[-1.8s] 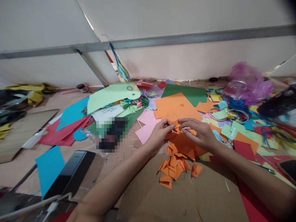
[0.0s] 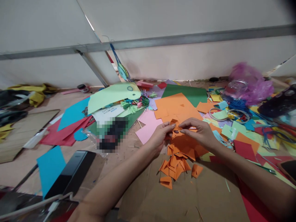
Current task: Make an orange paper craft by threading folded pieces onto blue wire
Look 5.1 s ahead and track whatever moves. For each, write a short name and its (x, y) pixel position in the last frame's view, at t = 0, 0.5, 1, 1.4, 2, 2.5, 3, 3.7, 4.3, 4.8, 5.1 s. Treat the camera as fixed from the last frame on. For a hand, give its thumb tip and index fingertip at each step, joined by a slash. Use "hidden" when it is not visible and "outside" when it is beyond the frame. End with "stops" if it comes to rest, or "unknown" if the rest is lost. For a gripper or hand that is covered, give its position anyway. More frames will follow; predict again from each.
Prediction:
blue wire with threaded orange paper pieces: (178, 128) (179, 128) (179, 128) (178, 128) (179, 129) (179, 128) (183, 124) (182, 126) (181, 126) (181, 129) (181, 128)
left hand: (178, 124)/(174, 128) (180, 126)/(179, 129) (184, 129)/(179, 132) (182, 128)/(178, 131) (182, 127)/(178, 131) (182, 127)/(178, 132) (182, 127)/(179, 127) (182, 126)/(178, 131) stops
right hand: (180, 130)/(180, 128) (182, 127)/(183, 130) (182, 127)/(183, 129) (181, 128)/(184, 131) (181, 128)/(187, 133) (180, 129)/(186, 133) (184, 123)/(188, 128) (181, 126)/(187, 131) (184, 123)/(180, 120) (189, 130)/(178, 126) (186, 129)/(178, 128)

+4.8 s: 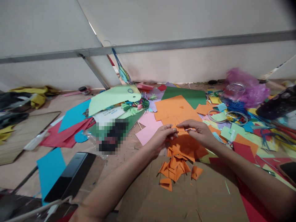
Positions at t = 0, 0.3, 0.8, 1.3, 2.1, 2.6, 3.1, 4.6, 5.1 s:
folded orange paper piece: hidden hidden hidden hidden hidden (170, 136) (170, 135) (176, 128) (176, 128)
left hand: (178, 129)/(175, 132) (180, 129)/(176, 131) (178, 133)/(179, 137) (180, 129)/(180, 135) (177, 126)/(174, 134) (172, 134)/(167, 130) (167, 138)/(168, 133) (173, 130)/(175, 129) (173, 130)/(175, 128)
right hand: (188, 131)/(178, 128) (185, 130)/(177, 129) (180, 131)/(182, 129) (181, 129)/(183, 126) (184, 130)/(178, 129) (187, 124)/(185, 127) (184, 126)/(184, 126) (186, 125)/(184, 127) (187, 125)/(185, 128)

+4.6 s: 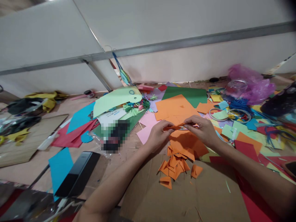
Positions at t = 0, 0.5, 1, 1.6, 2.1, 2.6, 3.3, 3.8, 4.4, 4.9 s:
right hand: (185, 124)/(183, 126) (185, 124)/(184, 127) (184, 126)/(181, 128) (184, 126)/(182, 128) (184, 126)/(182, 128) (183, 127)/(181, 130) stops

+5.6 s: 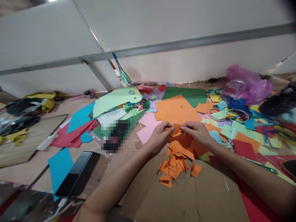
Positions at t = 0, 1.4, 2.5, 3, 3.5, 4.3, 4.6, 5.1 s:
left hand: (176, 128)/(174, 130) (172, 124)/(172, 128) (179, 128)/(176, 136) (178, 129)/(176, 133) (177, 130)/(175, 134) (175, 129)/(175, 130) (173, 130)/(177, 129) (173, 130)/(174, 131)

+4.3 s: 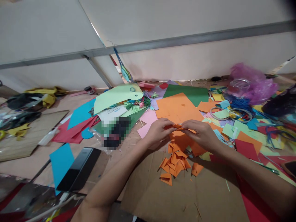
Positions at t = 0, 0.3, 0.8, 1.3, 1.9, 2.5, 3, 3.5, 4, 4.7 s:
right hand: (185, 128)/(181, 131) (183, 129)/(179, 131) (186, 124)/(184, 125) (187, 124)/(184, 126) (186, 126)/(183, 128) (185, 126)/(182, 128) (186, 126)/(183, 129) (186, 126)/(180, 127) stops

